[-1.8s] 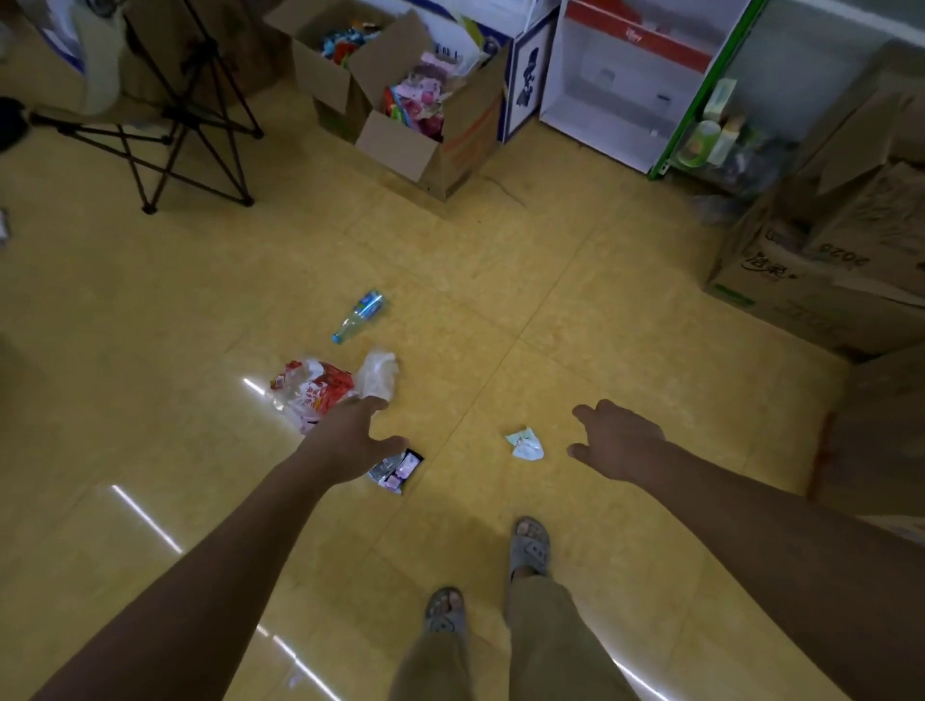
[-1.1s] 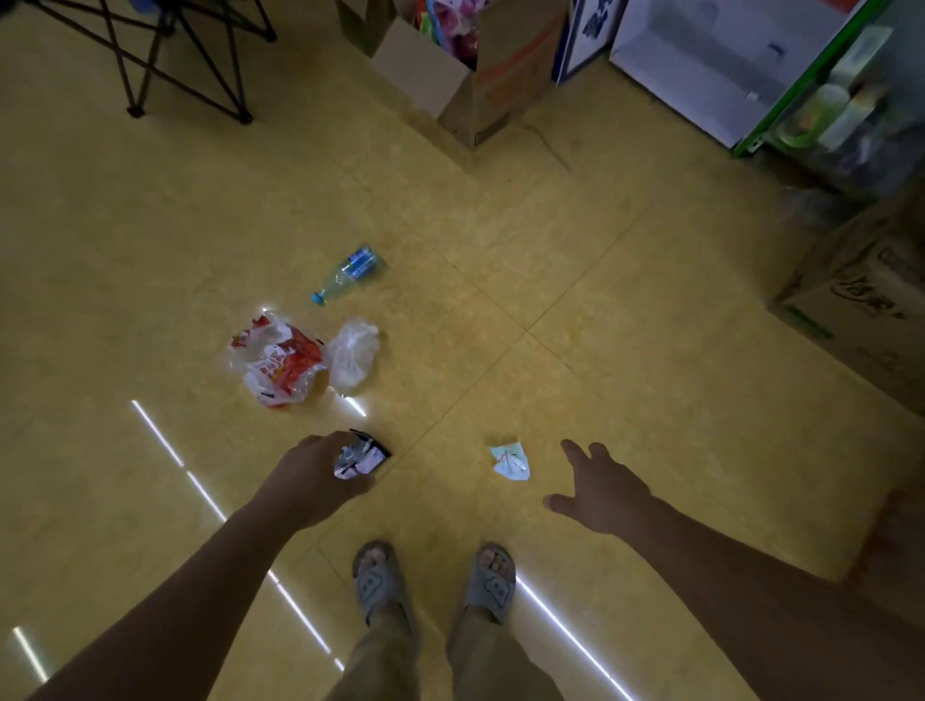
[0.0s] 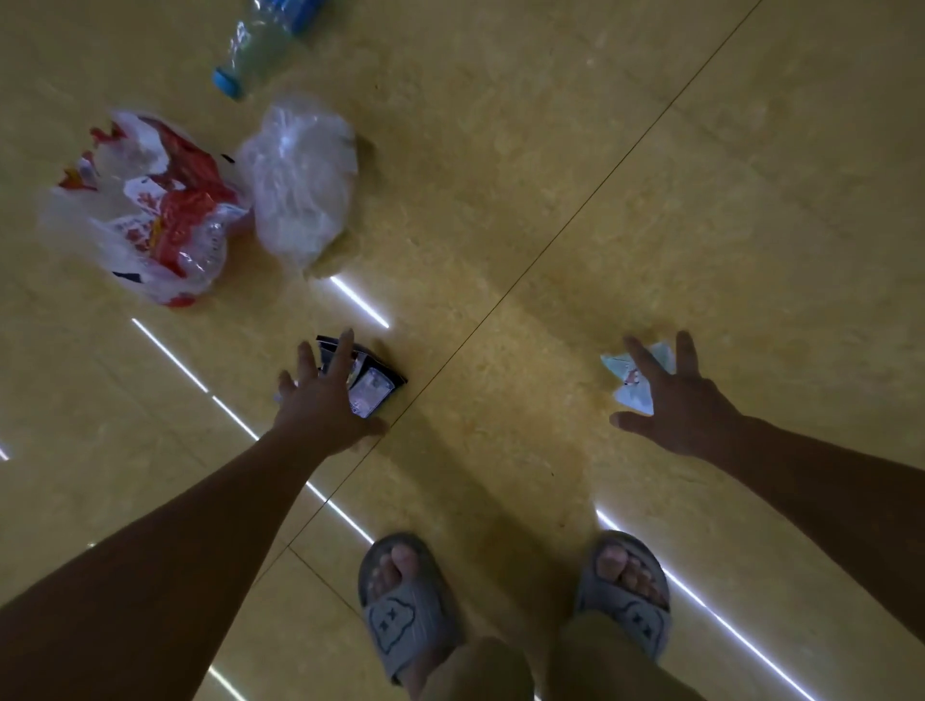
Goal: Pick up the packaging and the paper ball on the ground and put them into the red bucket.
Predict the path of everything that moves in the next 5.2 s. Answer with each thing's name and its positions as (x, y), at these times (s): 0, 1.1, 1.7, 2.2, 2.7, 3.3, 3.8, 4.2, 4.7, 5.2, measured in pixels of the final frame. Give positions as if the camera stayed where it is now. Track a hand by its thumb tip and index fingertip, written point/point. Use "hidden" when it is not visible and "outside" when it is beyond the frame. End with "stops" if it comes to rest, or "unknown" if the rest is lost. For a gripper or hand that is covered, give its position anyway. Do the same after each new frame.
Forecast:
black and purple snack wrapper: (366, 382) (244, 303) hidden hidden hidden hidden hidden hidden hidden hidden
crumpled pale blue-white paper: (636, 377) (551, 223) hidden hidden hidden hidden hidden hidden hidden hidden
left hand: (392, 424)/(342, 325) (122, 378)/(68, 147) unknown
right hand: (609, 422)/(627, 340) (613, 210)/(557, 203) unknown

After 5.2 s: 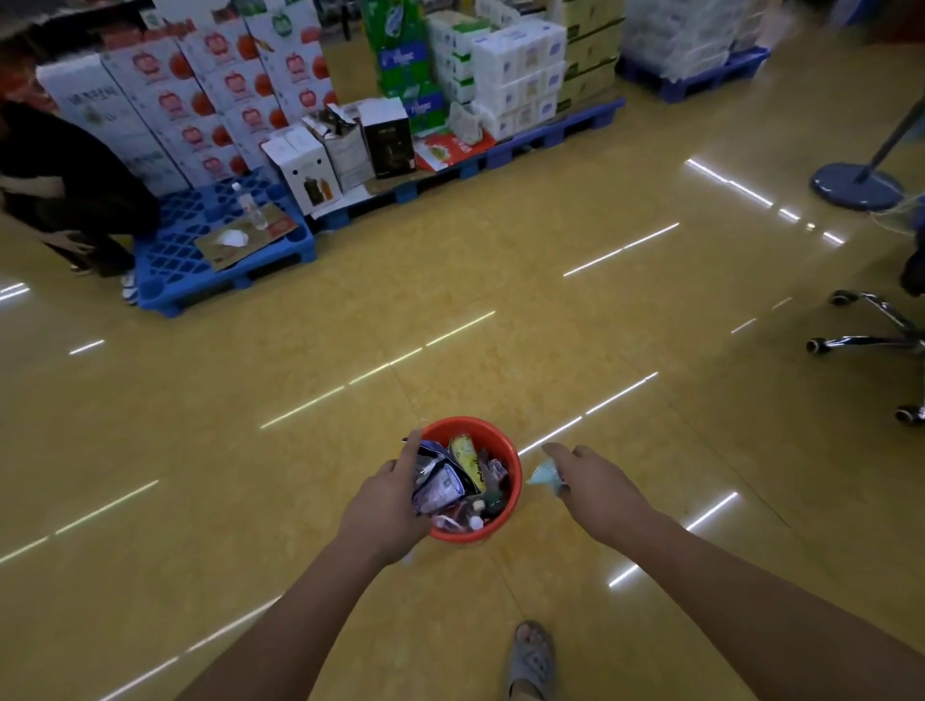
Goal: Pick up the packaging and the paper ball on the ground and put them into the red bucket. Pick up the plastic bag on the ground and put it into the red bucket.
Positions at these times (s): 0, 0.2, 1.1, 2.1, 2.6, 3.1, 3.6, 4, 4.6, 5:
black and purple snack wrapper: (439, 481) (446, 447) (436, 460) (466, 497) (460, 504) stops
crumpled pale blue-white paper: (545, 474) (535, 445) (489, 455) hidden hidden hidden hidden hidden hidden hidden
left hand: (437, 513)/(413, 421) (442, 482)/(412, 397) (432, 480)/(422, 445) (445, 510)/(445, 505) (467, 488)/(456, 467) (495, 455)/(487, 443) (561, 419)/(554, 382) (622, 401)/(610, 348) (673, 414)/(677, 347) (697, 467)/(726, 384)
right hand: (563, 481)/(543, 443) (553, 450)/(535, 413) (492, 460)/(490, 441) (496, 484)/(489, 458) (493, 476)/(491, 454) (534, 452)/(530, 441) (623, 430)/(612, 410) (700, 437)/(686, 408) (765, 489)/(779, 458) (786, 593)/(828, 560)

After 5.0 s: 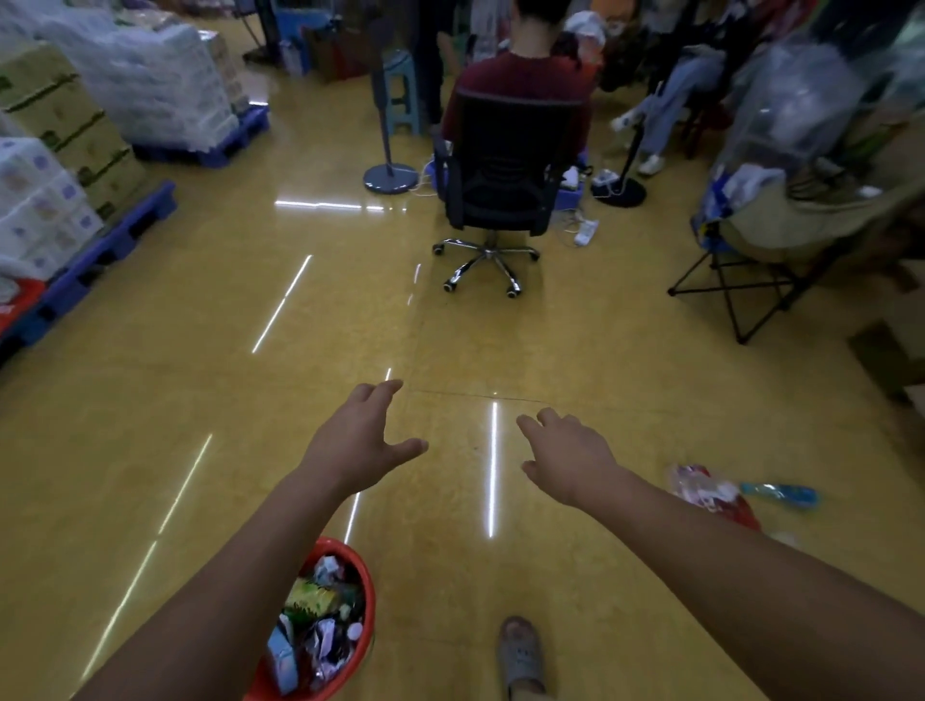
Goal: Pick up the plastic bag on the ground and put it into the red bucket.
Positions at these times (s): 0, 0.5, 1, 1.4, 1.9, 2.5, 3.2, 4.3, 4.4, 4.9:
left hand: (428, 440)/(400, 373) (582, 460)/(569, 385) (763, 531)/(747, 447) outside/(912, 520) outside outside outside/(909, 440) (753, 567)/(739, 550) (743, 569)/(735, 549) (743, 548)/(735, 524)
right hand: (523, 458)/(523, 419) (676, 516)/(685, 472) (875, 633)/(887, 581) outside outside outside outside (784, 571)/(773, 530) (776, 576)/(763, 537) (796, 565)/(782, 544)

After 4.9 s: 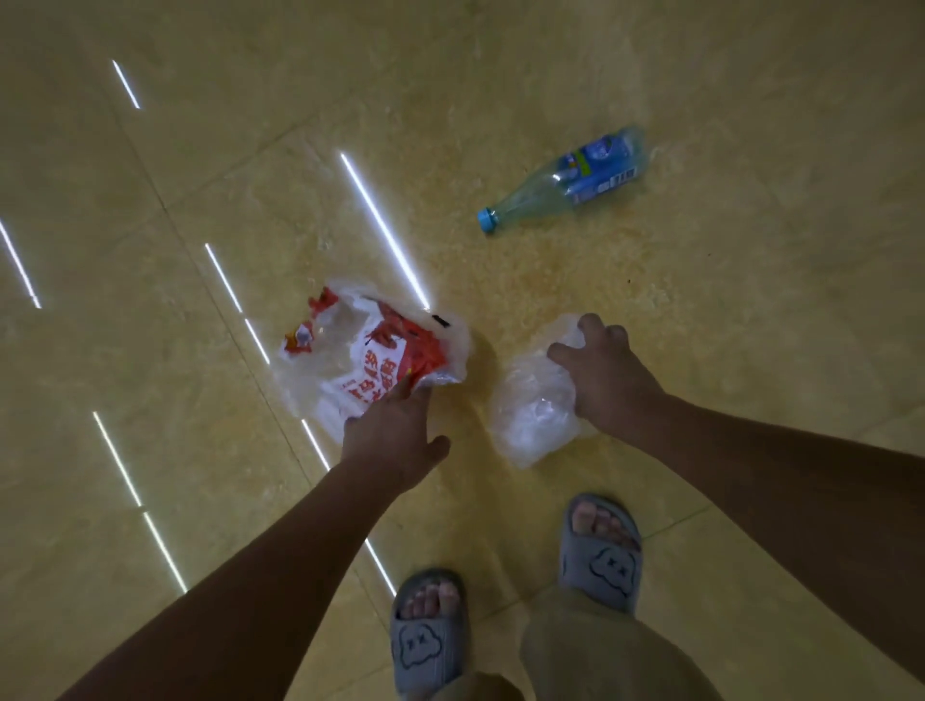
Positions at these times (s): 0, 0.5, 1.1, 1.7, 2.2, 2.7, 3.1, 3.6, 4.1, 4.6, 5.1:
red and white printed plastic bag: (370, 357) (109, 376) hidden hidden hidden hidden hidden hidden hidden outside outside
translucent white plastic bag: (541, 399) (543, 358) hidden hidden hidden hidden hidden hidden hidden outside outside
left hand: (450, 437)/(436, 373) (239, 513)/(188, 365) unknown
right hand: (580, 391)/(551, 348) (618, 367)/(562, 234) unknown

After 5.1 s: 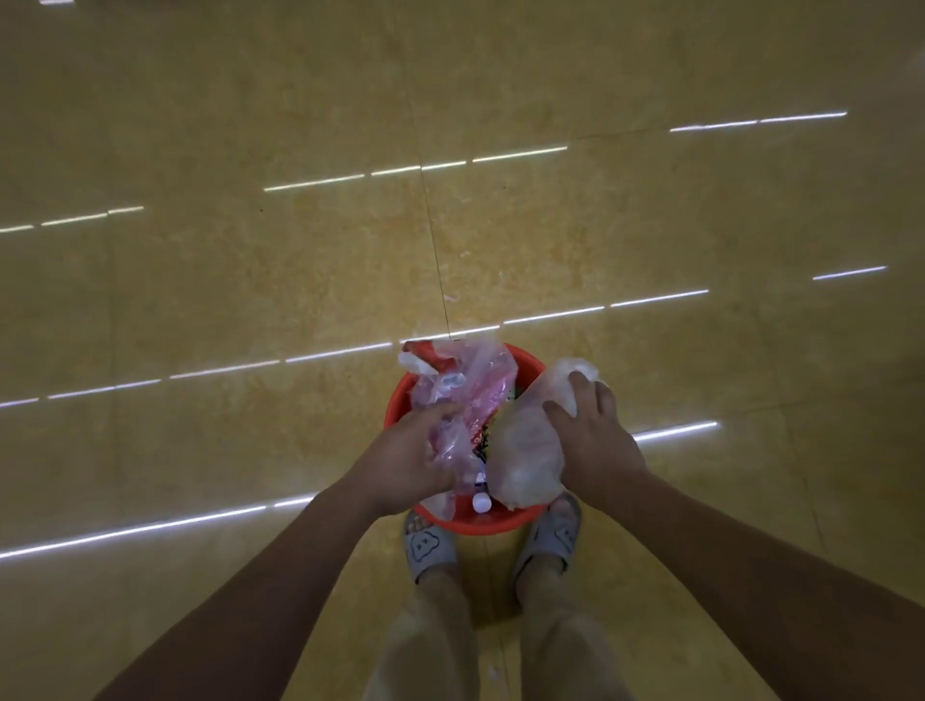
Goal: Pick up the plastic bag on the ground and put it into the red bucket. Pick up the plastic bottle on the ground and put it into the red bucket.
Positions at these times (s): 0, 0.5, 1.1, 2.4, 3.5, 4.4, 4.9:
red and white printed plastic bag: (458, 405) (457, 413) (466, 409) (448, 449) (505, 484) stops
translucent white plastic bag: (533, 438) (518, 462) (517, 466) (527, 427) (537, 428) stops
left hand: (463, 475)/(461, 400) (468, 455)/(479, 432) (482, 460)/(494, 427) (442, 491)/(457, 473) (504, 369)/(523, 338) outside unknown
right hand: (566, 464)/(548, 399) (528, 438)/(512, 411) (535, 444)/(517, 408) (486, 489)/(481, 469) (702, 447)/(685, 420) outside outside

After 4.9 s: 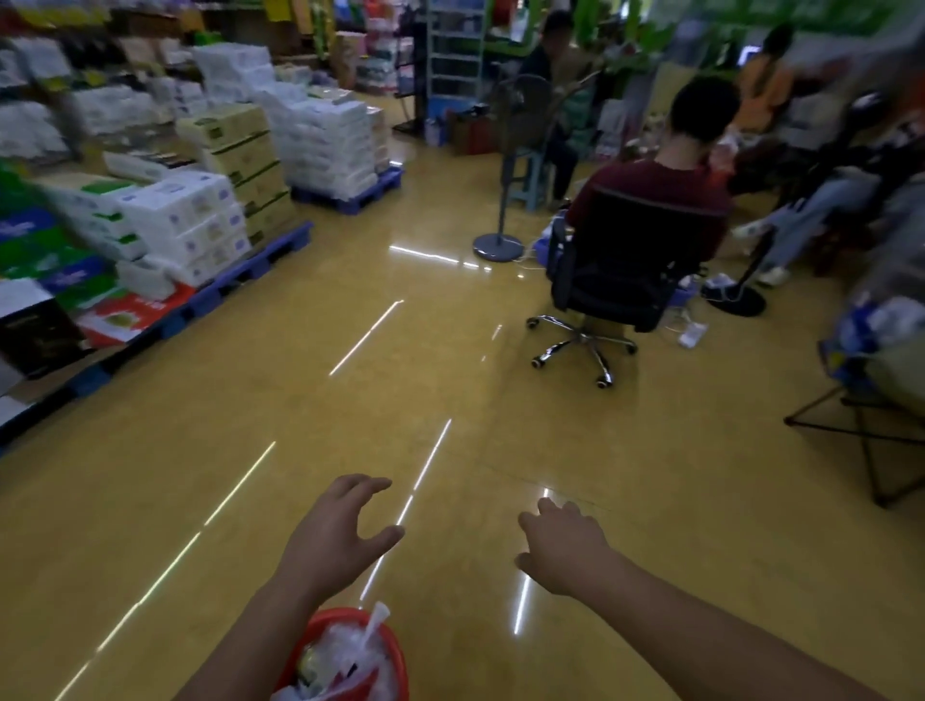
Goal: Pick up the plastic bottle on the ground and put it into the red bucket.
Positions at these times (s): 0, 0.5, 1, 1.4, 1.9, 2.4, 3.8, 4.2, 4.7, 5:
left hand: (404, 531)/(394, 478) (552, 532)/(542, 473) (805, 654)/(790, 573) outside outside outside outside outside outside outside
right hand: (518, 551)/(528, 526) (664, 582)/(673, 553) outside outside outside outside outside outside outside outside

